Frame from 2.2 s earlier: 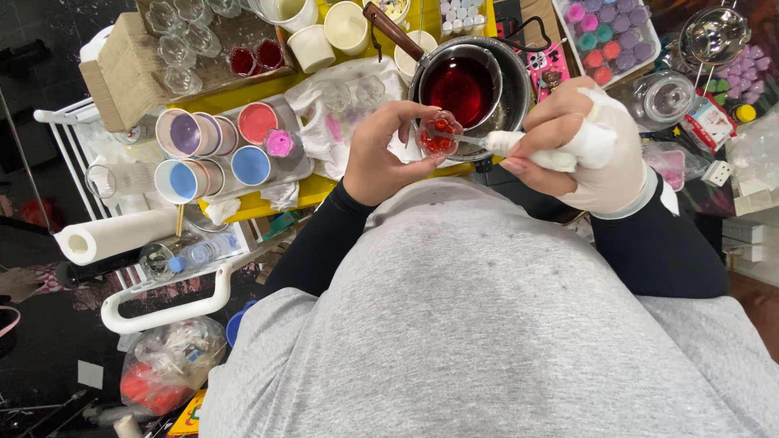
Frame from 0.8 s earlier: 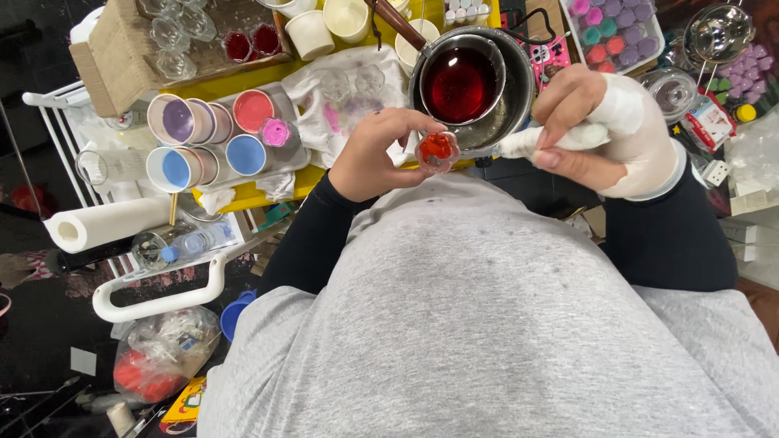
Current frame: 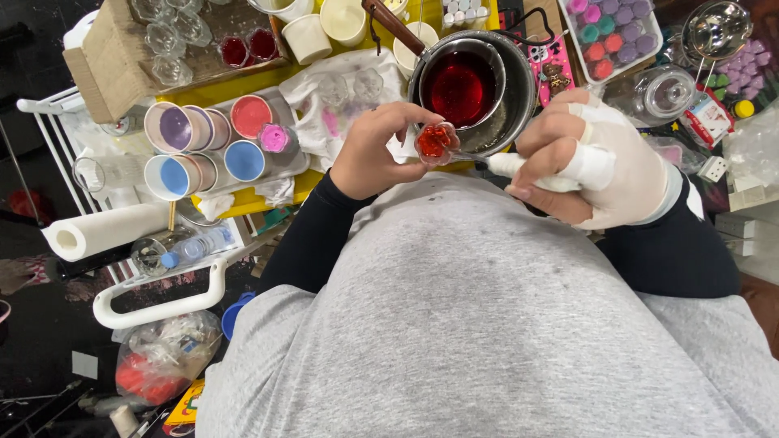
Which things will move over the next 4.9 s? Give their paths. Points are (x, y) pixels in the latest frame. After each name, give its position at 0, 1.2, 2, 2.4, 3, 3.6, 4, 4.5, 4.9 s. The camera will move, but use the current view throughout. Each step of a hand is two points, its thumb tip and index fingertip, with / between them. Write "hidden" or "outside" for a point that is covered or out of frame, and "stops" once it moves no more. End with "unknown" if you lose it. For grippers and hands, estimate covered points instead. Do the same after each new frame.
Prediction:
small flower-shaped glass cup with red wax: (436, 142) (440, 118) (440, 109) stops
metal spoon with white wrapped handle: (509, 165) (538, 99) (493, 158) (491, 159) (489, 154) (489, 154) (503, 151) (515, 136) (531, 128)
left hand: (428, 162)/(435, 122) (441, 142)/(427, 99) (444, 129)/(424, 91) (443, 129)/(422, 90) (442, 129)/(420, 92) (444, 129)/(419, 95) stops
right hand: (514, 196)/(526, 181) (563, 89)/(579, 81) (478, 195)/(490, 181) (480, 203)/(493, 186) (477, 196)/(488, 180) (477, 195)/(489, 180) (484, 191)/(512, 173) (494, 174)/(527, 151) (525, 161)/(562, 142)

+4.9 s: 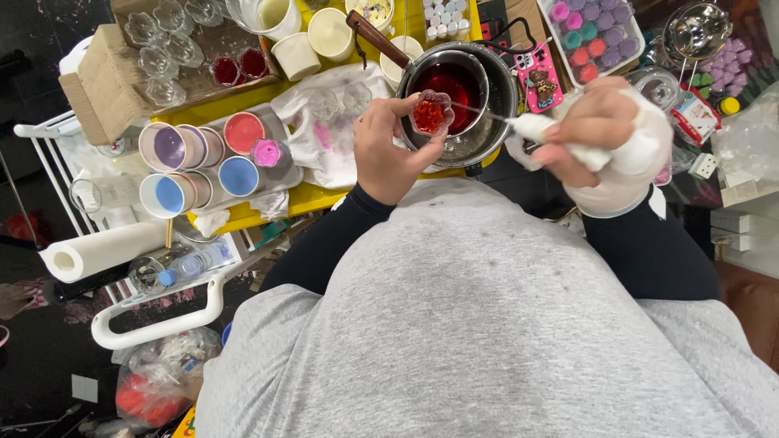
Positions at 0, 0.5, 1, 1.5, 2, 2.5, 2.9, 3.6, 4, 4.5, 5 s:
small flower-shaped glass cup with red wax: (431, 113) (414, 109) (403, 106) (392, 98) (424, 95) (425, 100) (416, 105) (402, 105) (426, 108) (408, 108) (401, 111)
metal spoon with white wrapped handle: (528, 125) (514, 87) (497, 86) (506, 80) (526, 72) (549, 71) (498, 83) (522, 68) (505, 95) (494, 79) (514, 73)
left hand: (439, 134)/(414, 103) (422, 128)/(398, 100) (411, 127)/(390, 93) (400, 121)/(378, 84) (429, 120)/(411, 80) (435, 122)/(411, 85) (425, 125)/(399, 95) (411, 128)/(391, 94) (432, 131)/(412, 95) (415, 129)/(395, 98) (408, 130)/(389, 100)
right hand: (524, 158)/(560, 138) (532, 76)/(541, 70) (510, 63)/(517, 65) (538, 50)/(540, 57) (578, 39)/(578, 52) (602, 54)/(607, 55) (516, 58)/(523, 61) (570, 31)/(574, 39) (539, 85)/(547, 84) (513, 59)/(520, 61) (553, 42)/(557, 48)

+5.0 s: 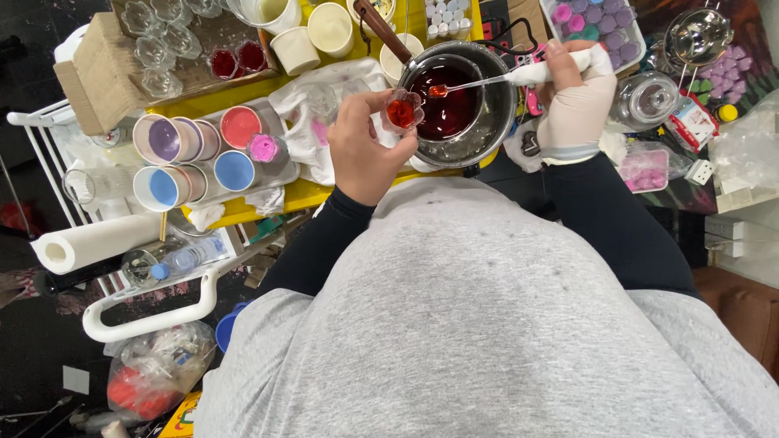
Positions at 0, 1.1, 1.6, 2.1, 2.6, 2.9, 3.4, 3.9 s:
small flower-shaped glass cup with red wax: (403, 111) (408, 110) (417, 113) (421, 110) (409, 113) (419, 115) (425, 111) (409, 114)
metal spoon with white wrapped handle: (516, 77) (495, 88) (517, 82) (528, 76) (504, 82) (522, 77) (536, 74) (499, 85)
left hand: (409, 130)/(391, 100) (413, 128)/(395, 99) (423, 132)/(406, 97) (427, 129)/(406, 99) (415, 131)/(394, 101) (426, 130)/(408, 98) (430, 128)/(409, 97) (416, 132)/(395, 103)
right hand: (555, 48)/(559, 54) (519, 63)/(525, 66) (564, 51)/(567, 57) (561, 60)/(566, 69) (535, 55)/(538, 59) (569, 46)/(571, 52) (578, 58)/(581, 71) (525, 61)/(531, 62)

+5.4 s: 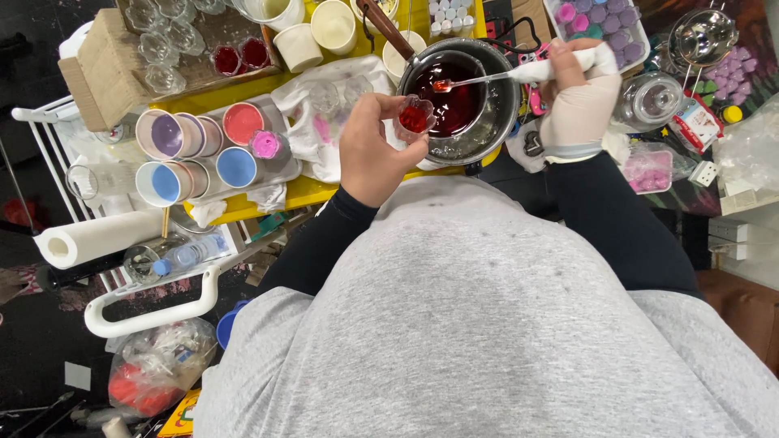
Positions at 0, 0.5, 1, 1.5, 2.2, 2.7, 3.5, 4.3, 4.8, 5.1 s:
small flower-shaped glass cup with red wax: (414, 118) (432, 107) (422, 111) (420, 118) (432, 110) (417, 112) (434, 112) (412, 116) (438, 114) (436, 112)
metal spoon with white wrapped handle: (519, 74) (517, 104) (501, 81) (530, 68) (537, 79) (505, 84) (527, 104) (512, 80) (525, 101) (552, 98)
left hand: (419, 134)/(399, 103) (439, 125)/(417, 93) (427, 129)/(409, 97) (422, 134)/(404, 103) (437, 126)/(417, 96) (423, 129)/(402, 101) (438, 130)/(417, 97) (419, 132)/(396, 103) (443, 131)/(423, 98) (443, 130)/(423, 98)
right hand: (559, 47)/(564, 52) (547, 98)/(559, 99) (523, 59)/(529, 63) (575, 39)/(579, 47) (571, 66)/(574, 71) (534, 57)/(538, 63) (563, 99)/(571, 100) (546, 52)/(550, 60) (563, 90)/(567, 91) (586, 98)/(593, 104)

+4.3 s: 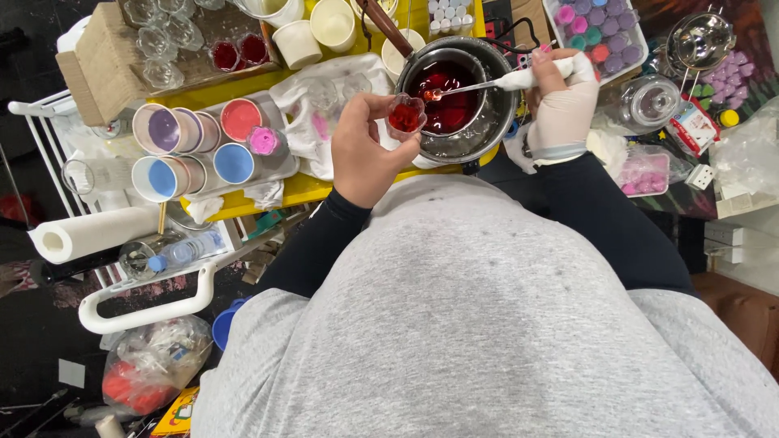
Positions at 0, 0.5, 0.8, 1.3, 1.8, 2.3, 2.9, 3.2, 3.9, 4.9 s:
small flower-shaped glass cup with red wax: (407, 116) (432, 114) (430, 112) (420, 113) (422, 120) (430, 114) (417, 116) (420, 121) (428, 116) (427, 117)
metal spoon with white wrapped handle: (506, 82) (518, 102) (545, 100) (504, 88) (531, 77) (542, 91) (502, 87) (519, 74) (538, 87) (526, 83)
left hand: (413, 132)/(390, 103) (437, 132)/(418, 98) (437, 131)/(417, 98) (426, 132)/(405, 99) (425, 138)/(406, 106) (434, 132)/(413, 99) (424, 136)/(401, 107) (427, 140)/(407, 109) (433, 134)/(411, 103) (432, 136)/(413, 105)
right hand: (540, 54)/(544, 62) (555, 91)/(559, 93) (577, 101)/(585, 106) (527, 64)/(533, 67) (584, 48)/(586, 55) (585, 89)/(595, 88) (528, 63)/(533, 68) (563, 48)/(567, 54) (577, 82)/(585, 82) (579, 59)/(580, 62)

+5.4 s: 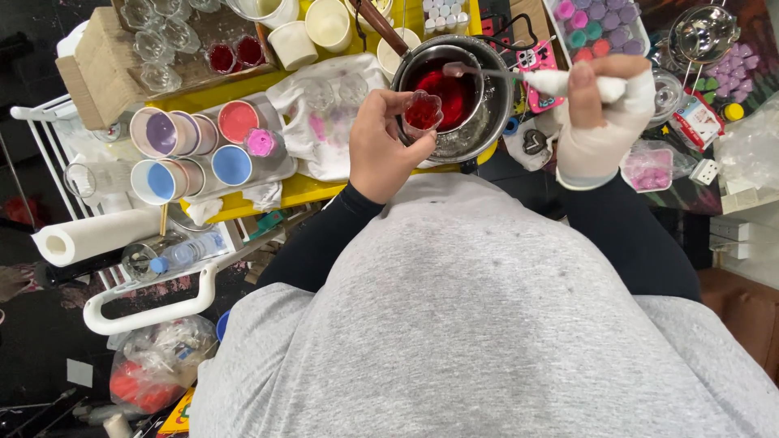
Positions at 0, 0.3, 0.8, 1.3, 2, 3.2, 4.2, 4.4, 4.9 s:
metal spoon with white wrapped handle: (538, 80) (495, 78) (507, 74) (513, 108) (495, 87) (507, 130) (486, 172) (489, 169) (482, 170)
right hand: (579, 72)/(587, 71) (517, 57)/(523, 61) (547, 46)/(553, 52) (546, 99)/(555, 108) (515, 62)/(522, 63) (512, 164)/(523, 143) (504, 187)/(485, 205) (510, 191)/(491, 201) (518, 195)/(490, 211)

